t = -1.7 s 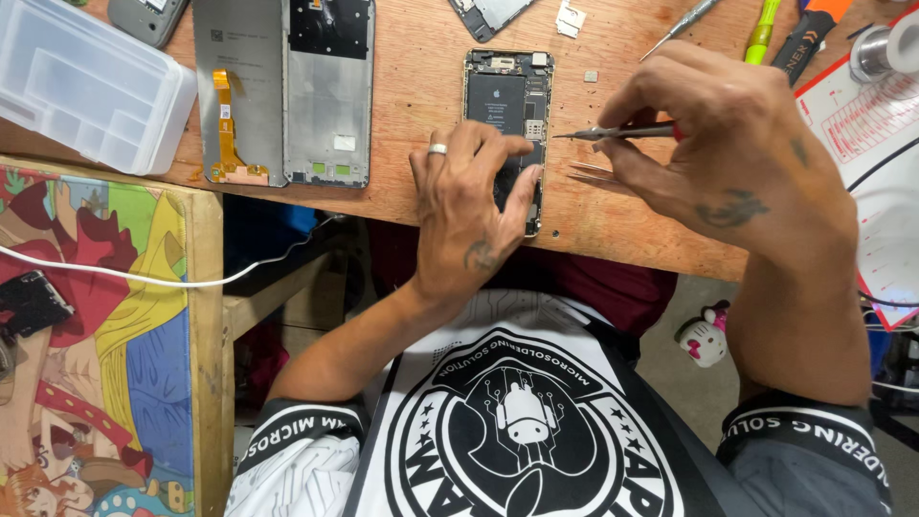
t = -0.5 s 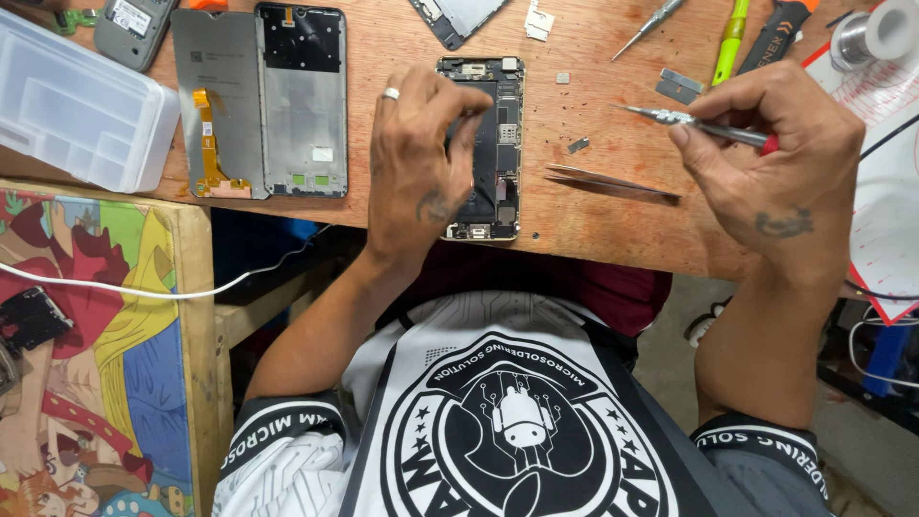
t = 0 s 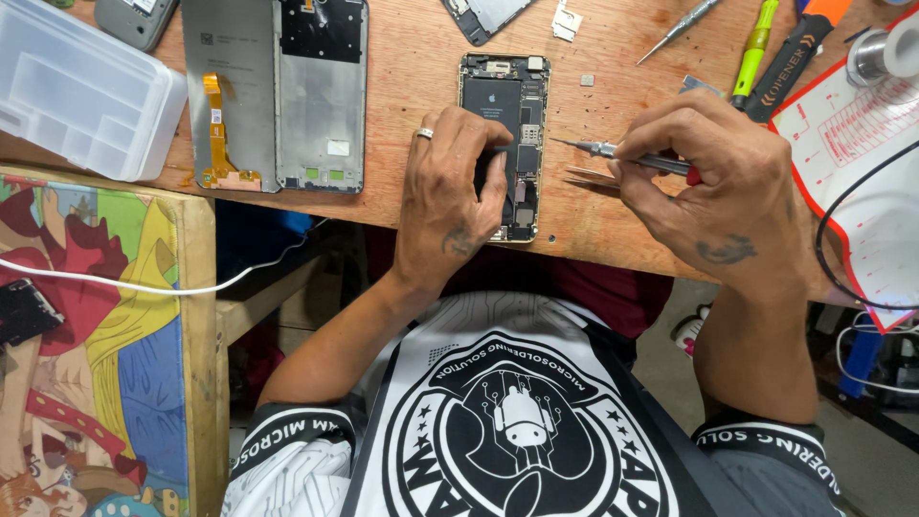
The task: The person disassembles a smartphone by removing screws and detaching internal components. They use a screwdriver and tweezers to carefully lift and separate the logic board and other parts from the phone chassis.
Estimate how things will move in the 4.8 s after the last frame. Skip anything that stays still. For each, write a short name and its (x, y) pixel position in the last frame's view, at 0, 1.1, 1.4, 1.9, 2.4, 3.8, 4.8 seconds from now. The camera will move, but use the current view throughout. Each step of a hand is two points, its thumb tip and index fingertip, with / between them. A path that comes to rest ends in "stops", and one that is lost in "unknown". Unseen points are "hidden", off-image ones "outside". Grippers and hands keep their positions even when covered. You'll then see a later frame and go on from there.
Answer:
silver precision screwdriver with red cap: (635, 157) (622, 74) (615, 67) (606, 63) (570, 42) (599, 46) (620, 58)
left hand: (496, 159)/(502, 140) (496, 162)/(503, 152) (495, 161)/(502, 152) (497, 165)/(503, 152) (502, 166)/(503, 152) (494, 159)/(502, 147) (551, 80)/(539, 71)
right hand: (622, 164)/(626, 145) (627, 70)/(638, 70) (615, 63)/(625, 58) (601, 60)/(608, 56) (551, 23)/(577, 10) (574, 53)/(594, 32) (602, 63)/(627, 60)

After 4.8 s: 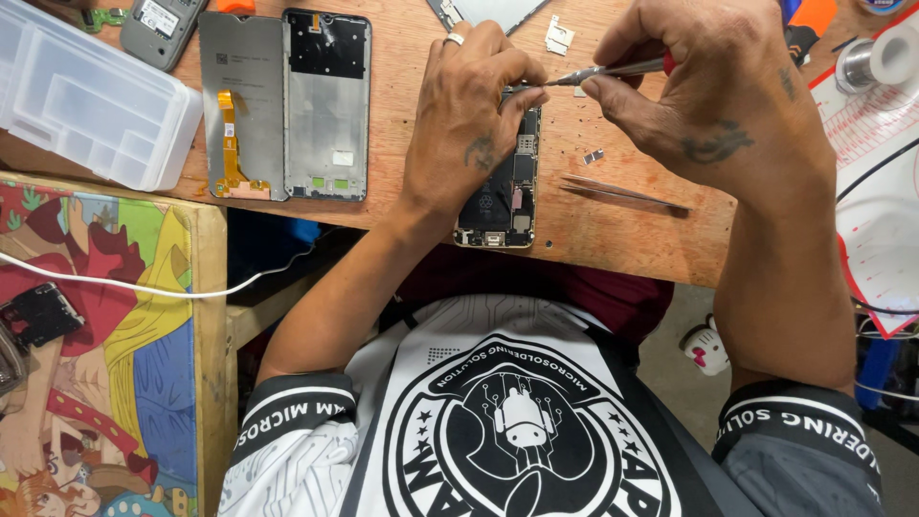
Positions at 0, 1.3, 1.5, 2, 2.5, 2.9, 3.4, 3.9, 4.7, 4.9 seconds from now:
silver precision screwdriver with red cap: (612, 72) (735, 119) (723, 121) (677, 117) (585, 76) (575, 67) (566, 51) (571, 40) (545, 50) (551, 45)
left hand: (551, 95)/(539, 87) (614, 90)/(586, 100) (616, 94)/(597, 100) (512, 126)/(485, 65) (516, 151)/(473, 69) (518, 151)/(474, 71) (515, 153)/(475, 74) (516, 150)/(477, 70) (517, 151)/(480, 72) (513, 142)/(481, 70)
right hand: (596, 77)/(619, 74) (727, 128)/(751, 114) (712, 126)/(736, 116) (664, 113)/(691, 114) (567, 76)/(579, 73) (564, 69)/(572, 60) (550, 56)/(563, 50) (542, 44)/(581, 52) (540, 65)/(539, 7) (535, 53)/(541, 17)

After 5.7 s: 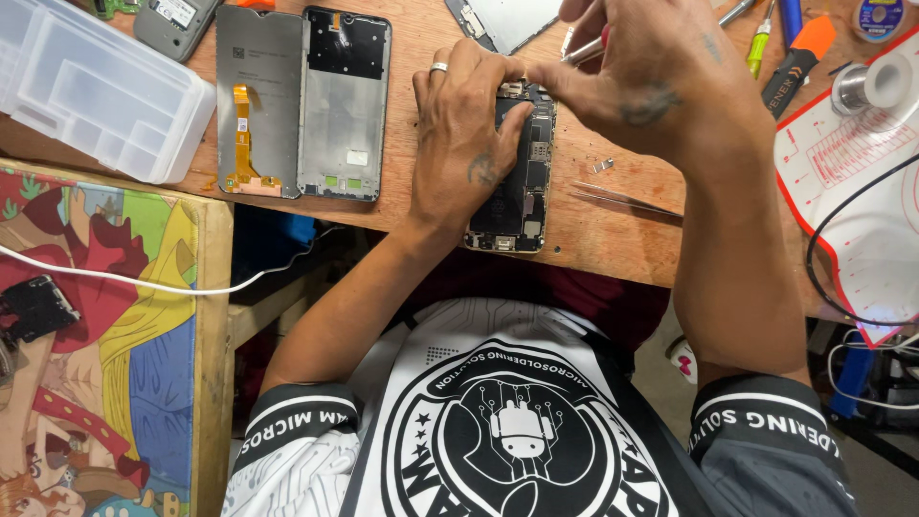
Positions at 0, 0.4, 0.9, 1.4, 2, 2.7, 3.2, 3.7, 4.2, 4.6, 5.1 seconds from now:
silver precision screwdriver with red cap: (580, 53) (593, 57) (584, 58) (615, 61) (627, 62) (690, 46) (693, 47) (644, 60) (561, 75) (548, 69) (546, 61)
left hand: (532, 106)/(517, 77) (532, 105)/(518, 73) (535, 103)/(519, 77) (534, 78)/(522, 84) (517, 91)/(522, 71) (580, 106)/(588, 100) (590, 81)/(581, 94) (517, 114)/(508, 62) (520, 132)/(489, 54) (519, 130)/(489, 65) (520, 130)/(491, 70)
right hand: (543, 74)/(584, 28) (571, 78)/(592, 56) (574, 73)/(594, 59) (593, 68)/(613, 65) (609, 65)/(626, 65) (672, 65)/(685, 55) (673, 66)/(692, 53) (626, 75)/(657, 55) (547, 83)/(567, 52) (540, 75)/(558, 41) (532, 62)/(541, 23)

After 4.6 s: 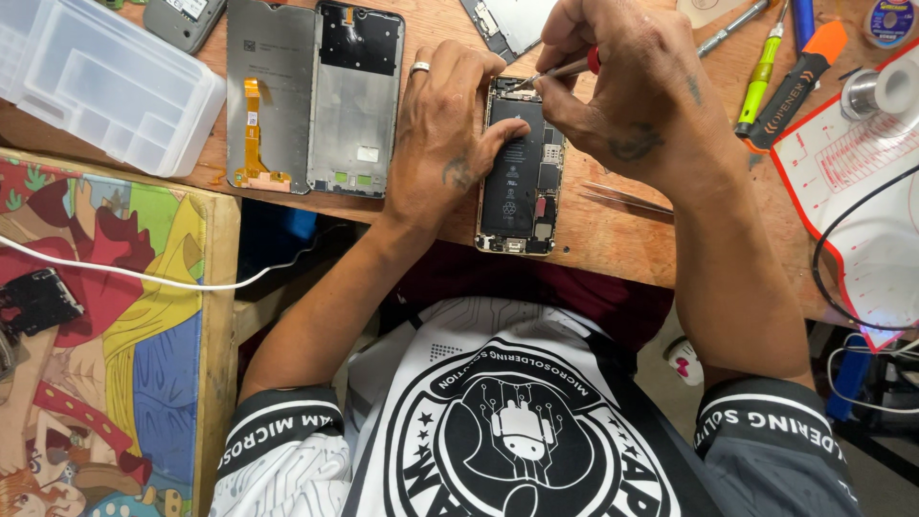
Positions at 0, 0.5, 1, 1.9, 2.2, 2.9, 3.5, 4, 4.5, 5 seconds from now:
silver precision screwdriver with red cap: (557, 72) (555, 63) (521, 65) (543, 57) (560, 52) (581, 76) (567, 71) (557, 79) (548, 87) (567, 73)
left hand: (525, 132)/(496, 67) (526, 132)/(498, 72) (523, 127)/(502, 70) (526, 128)/(500, 73) (527, 128)/(501, 72) (511, 95)/(504, 95) (510, 95)/(504, 90) (503, 89)/(503, 89) (515, 96)/(510, 93) (516, 100)/(513, 94)
right hand: (549, 77)/(567, 44) (541, 65)/(552, 25) (540, 72)/(506, 19) (555, 80)/(547, 23) (555, 67)/(568, 40) (566, 86)/(585, 60) (554, 80)/(571, 54) (528, 93)/(547, 25) (576, 98)/(543, 54) (549, 86)/(557, 61)

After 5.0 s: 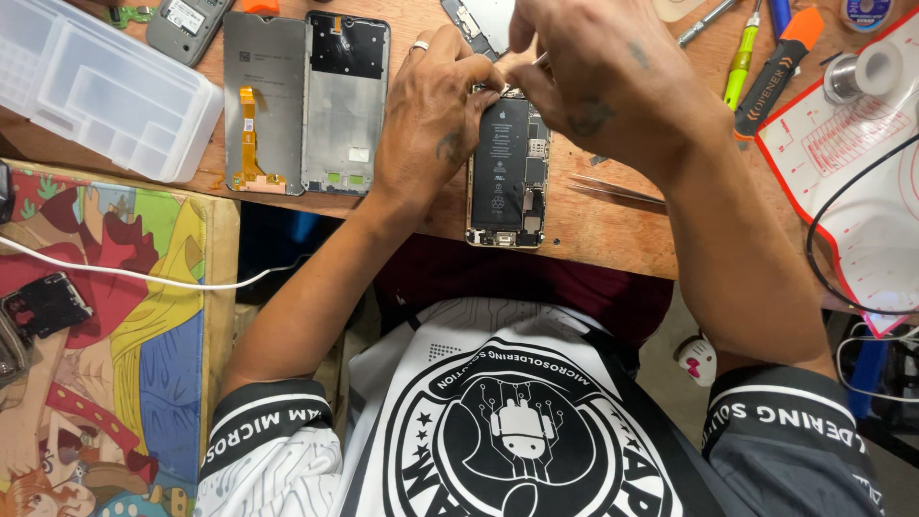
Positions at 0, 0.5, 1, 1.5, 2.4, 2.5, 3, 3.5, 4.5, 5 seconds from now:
silver precision screwdriver with red cap: (540, 60) (563, 55) (608, 75) (634, 104) (643, 107) (640, 108) (646, 111) (651, 114) (632, 92) (622, 97)
left hand: (499, 94)/(496, 88) (495, 87)/(485, 91) (486, 81)/(491, 81) (467, 88)/(487, 81) (495, 84)/(494, 88) (495, 87)/(497, 88) (484, 77)/(487, 84) (570, 117)/(576, 109) (499, 88)/(497, 79) (487, 77)/(478, 93)
right hand: (523, 74)/(529, 49) (545, 74)/(574, 50) (588, 83)/(618, 75) (601, 108)/(644, 95) (622, 115)/(649, 89) (621, 115)/(651, 97) (622, 117)/(649, 91) (630, 123)/(658, 97) (612, 89)/(642, 86) (597, 94)/(630, 90)

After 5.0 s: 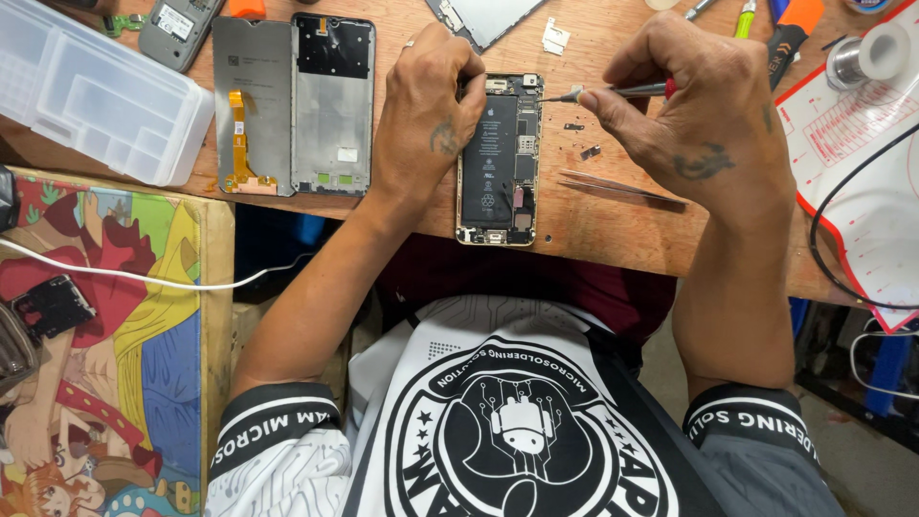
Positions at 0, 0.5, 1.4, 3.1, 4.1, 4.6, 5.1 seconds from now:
silver precision screwdriver with red cap: (617, 93) (635, 93) (679, 98) (664, 99) (699, 110) stops
dark precision screwdriver with black cap: hidden hidden hidden hidden (586, 10) (555, 39) (539, 65)
left hand: (482, 74)/(473, 90) (478, 76)/(471, 80) (433, 25)/(411, 16) outside (510, 39)/outside (496, 113)/(504, 60) (501, 111)/(504, 61)
right hand: (591, 91)/(625, 86) (618, 92)/(647, 94) (663, 104)/(695, 101) (669, 117)/(689, 100) (544, 53)/outside (524, 70)/outside (504, 93)/(529, 7)

